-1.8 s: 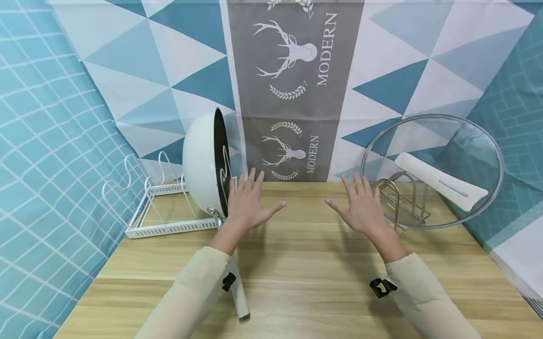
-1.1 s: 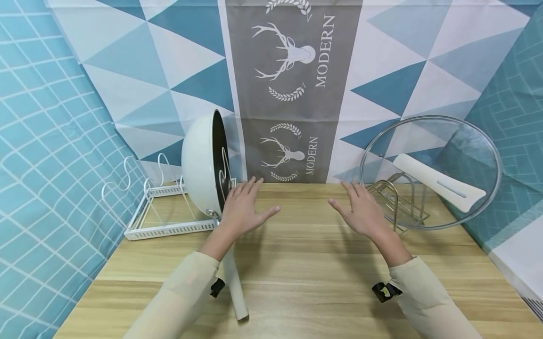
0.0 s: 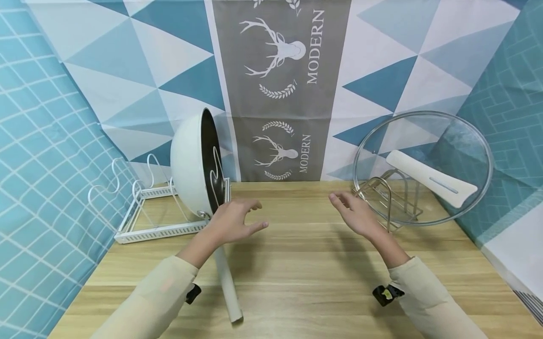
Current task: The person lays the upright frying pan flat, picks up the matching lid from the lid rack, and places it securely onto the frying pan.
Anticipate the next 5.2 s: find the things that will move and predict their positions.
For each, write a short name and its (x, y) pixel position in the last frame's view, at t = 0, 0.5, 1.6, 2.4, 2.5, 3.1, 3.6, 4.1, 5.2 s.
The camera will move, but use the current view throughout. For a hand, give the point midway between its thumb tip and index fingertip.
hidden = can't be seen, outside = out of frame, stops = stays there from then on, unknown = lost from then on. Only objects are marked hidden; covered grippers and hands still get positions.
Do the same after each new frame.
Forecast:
left hand: (259, 216) (259, 224) (243, 227) (235, 233) (233, 235) (223, 236) (213, 236) (206, 231) (198, 229)
right hand: (329, 194) (324, 203) (311, 213) (306, 215) (305, 216) (304, 218) (302, 219) (300, 219) (295, 222)

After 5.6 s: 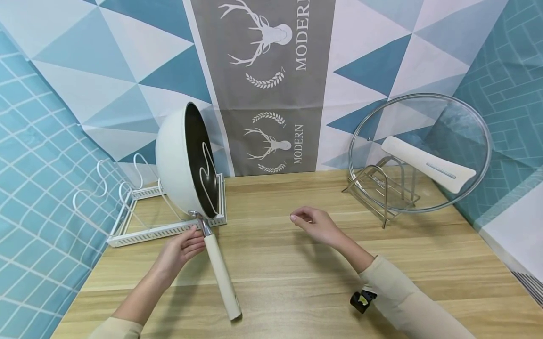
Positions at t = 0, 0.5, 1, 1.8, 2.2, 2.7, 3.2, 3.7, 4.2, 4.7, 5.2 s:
left hand: (192, 231) (199, 231) (204, 230) (208, 230) (209, 230) (211, 230) stops
right hand: (287, 218) (285, 220) (283, 222) (275, 227) (273, 229) (270, 231) (267, 233) (263, 234) (258, 236) (254, 237) (250, 239)

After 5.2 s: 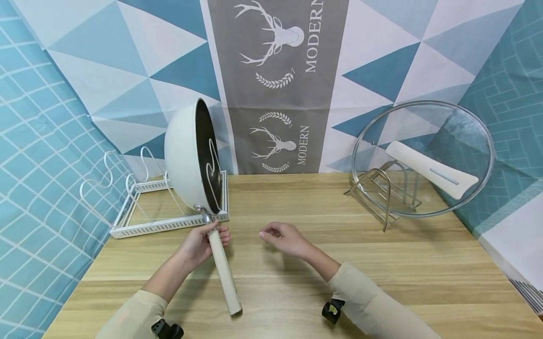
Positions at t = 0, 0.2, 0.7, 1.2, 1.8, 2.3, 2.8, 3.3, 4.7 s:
right hand: (255, 236) (253, 237) (248, 239) (240, 244) (234, 248) (228, 253) (224, 259) (220, 264) (209, 272)

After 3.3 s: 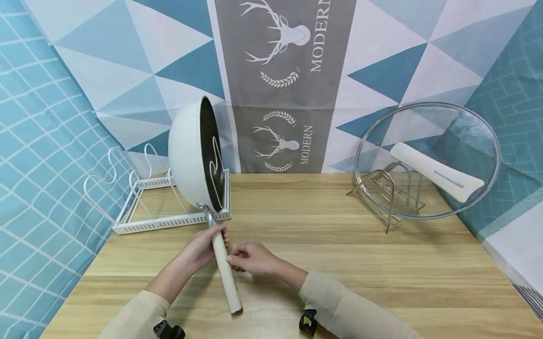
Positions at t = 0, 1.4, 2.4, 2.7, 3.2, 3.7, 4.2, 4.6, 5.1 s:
white frying pan with dark interior: (197, 162) (197, 162) (197, 162) (197, 162) (197, 162) (197, 159) (198, 159) (197, 158) (192, 152)
left hand: (219, 229) (220, 229) (221, 232) (220, 232) (221, 231) (222, 232) (221, 239) (218, 241) (216, 238)
right hand: (222, 263) (211, 270) (208, 271) (208, 272) (204, 273) (205, 273) (207, 275) stops

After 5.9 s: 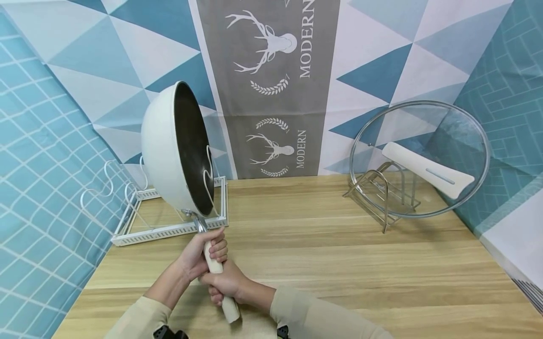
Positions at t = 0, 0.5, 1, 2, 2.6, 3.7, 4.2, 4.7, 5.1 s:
white frying pan with dark interior: (178, 155) (173, 152) (167, 146) (155, 129) (151, 119) (163, 108) (181, 116) (206, 120) (207, 125)
left hand: (212, 238) (212, 240) (210, 239) (207, 236) (210, 236) (230, 234) (238, 236) (250, 224) (257, 224)
right hand: (199, 286) (197, 286) (195, 283) (194, 278) (196, 275) (223, 276) (241, 282) (241, 279) (247, 275)

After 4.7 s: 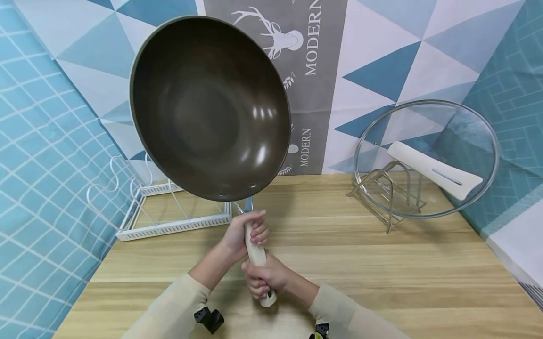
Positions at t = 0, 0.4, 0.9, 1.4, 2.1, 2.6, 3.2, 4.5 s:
white frying pan with dark interior: (211, 117) (212, 122) (217, 127) (219, 129) (231, 131) (254, 131) (262, 136) (270, 143)
left hand: (254, 222) (261, 222) (256, 222) (256, 223) (264, 227) (274, 222) (282, 226) (287, 228)
right hand: (244, 276) (251, 273) (247, 276) (254, 272) (268, 272) (268, 272) (269, 276) (273, 282)

